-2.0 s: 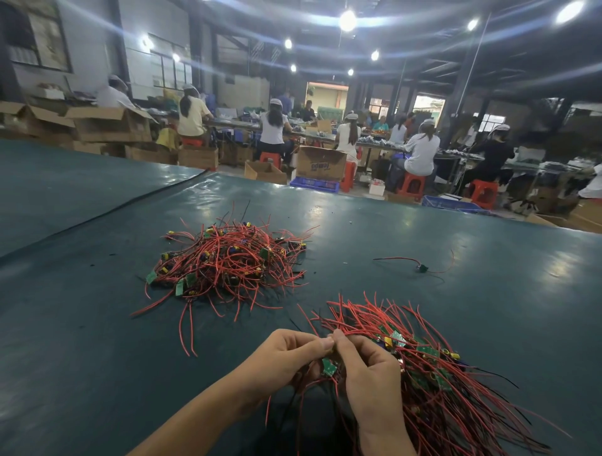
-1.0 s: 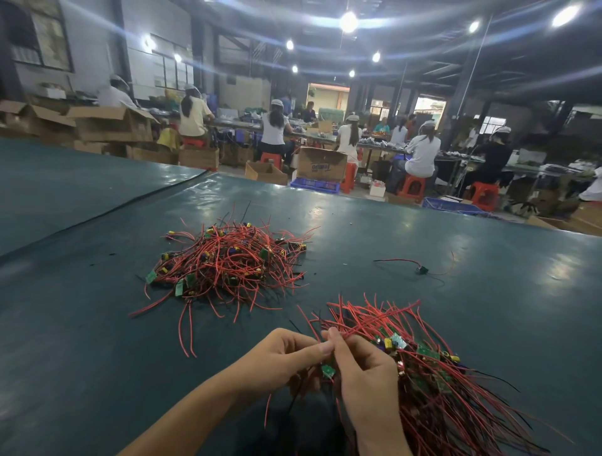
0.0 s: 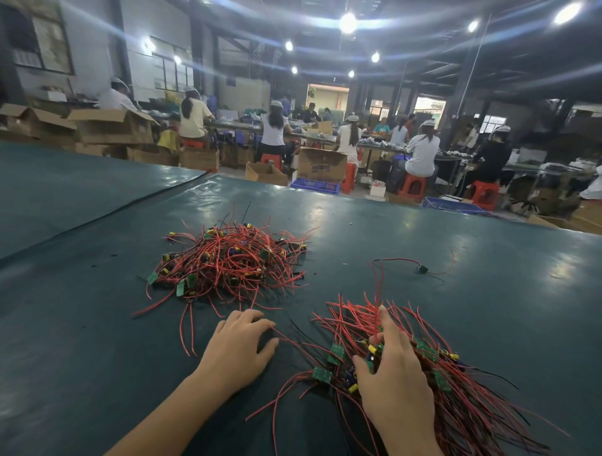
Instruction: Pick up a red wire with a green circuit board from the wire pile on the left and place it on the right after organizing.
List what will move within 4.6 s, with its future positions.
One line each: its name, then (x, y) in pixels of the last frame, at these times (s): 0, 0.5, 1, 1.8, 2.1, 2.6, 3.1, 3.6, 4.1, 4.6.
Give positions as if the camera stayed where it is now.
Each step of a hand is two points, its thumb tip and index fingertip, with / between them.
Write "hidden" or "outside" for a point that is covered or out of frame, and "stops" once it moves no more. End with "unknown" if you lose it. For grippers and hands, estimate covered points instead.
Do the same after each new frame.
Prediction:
red wire with green circuit board: hidden hidden hidden (258, 309) (261, 312) (267, 314) (265, 317) (265, 317) (265, 317) (275, 318)
left hand: (279, 335)/(277, 316) (247, 320)/(259, 306) (236, 316)/(246, 315) (288, 345)/(293, 348) (292, 348)/(300, 350) (298, 324)/(293, 348) (310, 343)/(282, 362) (315, 356)/(298, 370) (310, 356)/(299, 368) (306, 347)/(315, 345)
right hand: (349, 350)/(382, 299) (360, 347)/(373, 301) (342, 344)/(356, 312) (328, 346)/(336, 320) (327, 346)/(333, 322) (324, 347)/(329, 321) (321, 350)/(324, 325) (318, 351)/(323, 326) (310, 356)/(310, 331) (319, 349)/(317, 329)

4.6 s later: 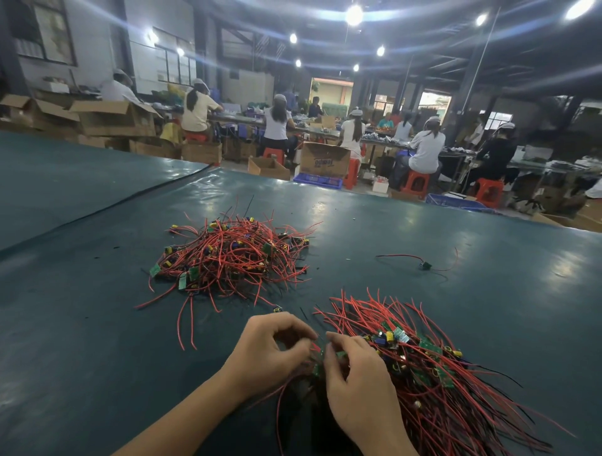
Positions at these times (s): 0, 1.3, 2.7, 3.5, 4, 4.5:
red wire with green circuit board: (277, 311) (310, 313) (324, 337) (271, 284) (310, 344) (321, 332)
left hand: (309, 340)/(318, 339) (305, 311)/(306, 310) (329, 329)/(310, 355) (270, 279)/(290, 291) unknown
right hand: (322, 343)/(320, 323) (358, 316)/(339, 330) (363, 314)/(348, 319) (429, 310)/(362, 308) (323, 326)/(301, 335) (330, 321)/(311, 322)

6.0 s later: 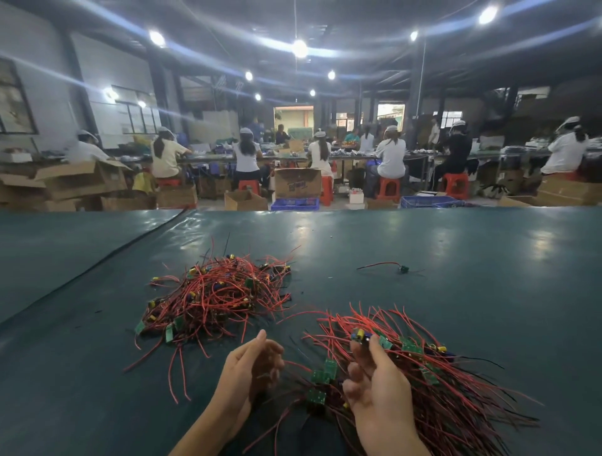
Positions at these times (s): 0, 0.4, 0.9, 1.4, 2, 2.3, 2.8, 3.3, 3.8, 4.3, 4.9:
red wire with green circuit board: (361, 337) (373, 349) (372, 349) (373, 347) hidden hidden hidden hidden hidden hidden hidden
red wire with green circuit board: hidden hidden hidden hidden (254, 309) (283, 355) (310, 365) (304, 369) (292, 356) (245, 314) (309, 363)
left hand: (269, 332)/(284, 357) (273, 337)/(293, 369) (281, 344)/(299, 377) (255, 325)/(244, 302) (244, 303)/(246, 295) (274, 331)/(280, 326) (300, 373)/(315, 372) (238, 319)/(287, 351) (288, 339)/(288, 370) (244, 316)/(258, 325) (300, 344)/(306, 381)
right hand: (362, 333)/(350, 339) (364, 351)/(351, 351) (381, 343)/(356, 347) (353, 338)/(342, 338) (339, 340)/(331, 339) (335, 342)/(324, 343) (322, 345)/(315, 341) (339, 338)/(340, 326) (305, 355)/(300, 343) (327, 341)/(309, 339) (313, 344)/(300, 350)

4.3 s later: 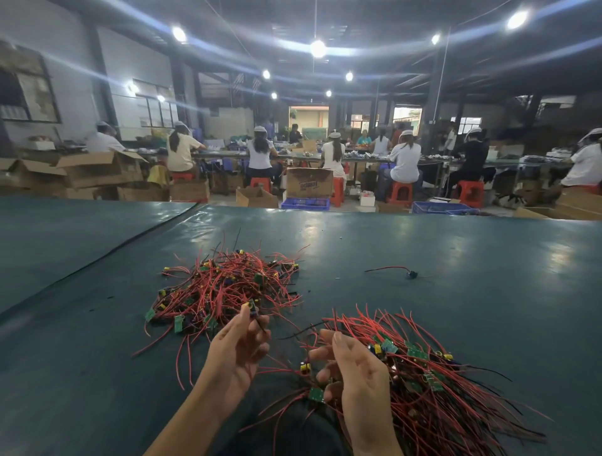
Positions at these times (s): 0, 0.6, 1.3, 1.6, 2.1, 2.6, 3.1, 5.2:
red wire with green circuit board: (252, 308) (313, 360) (308, 349) (306, 351) (308, 353) (311, 352) (306, 356) hidden
left hand: (251, 310)/(264, 320) (306, 341)/(308, 378) (330, 365)/(331, 386) (320, 347)/(329, 370) (311, 343)/(297, 392) (318, 348)/(332, 385) (311, 343)/(297, 391) unknown
right hand: (332, 340)/(314, 337) (318, 342)/(305, 347) (324, 341)/(309, 344) (317, 345)/(306, 346) (375, 330)/(364, 330) (318, 336)/(303, 350) (377, 326)/(362, 328) unknown

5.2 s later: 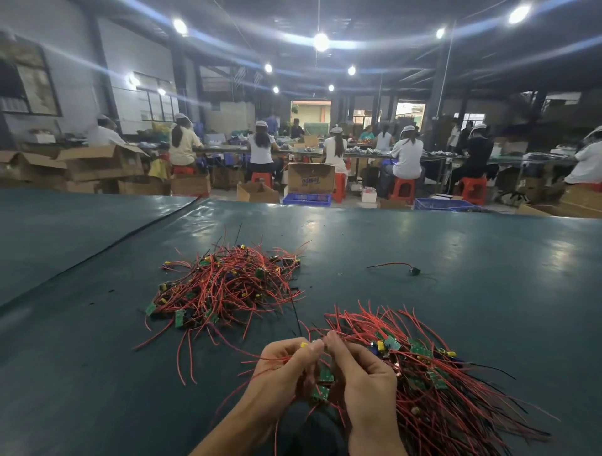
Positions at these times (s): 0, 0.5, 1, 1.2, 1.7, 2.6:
red wire with green circuit board: hidden (311, 353) (306, 351) (312, 357) (322, 351) (387, 346)

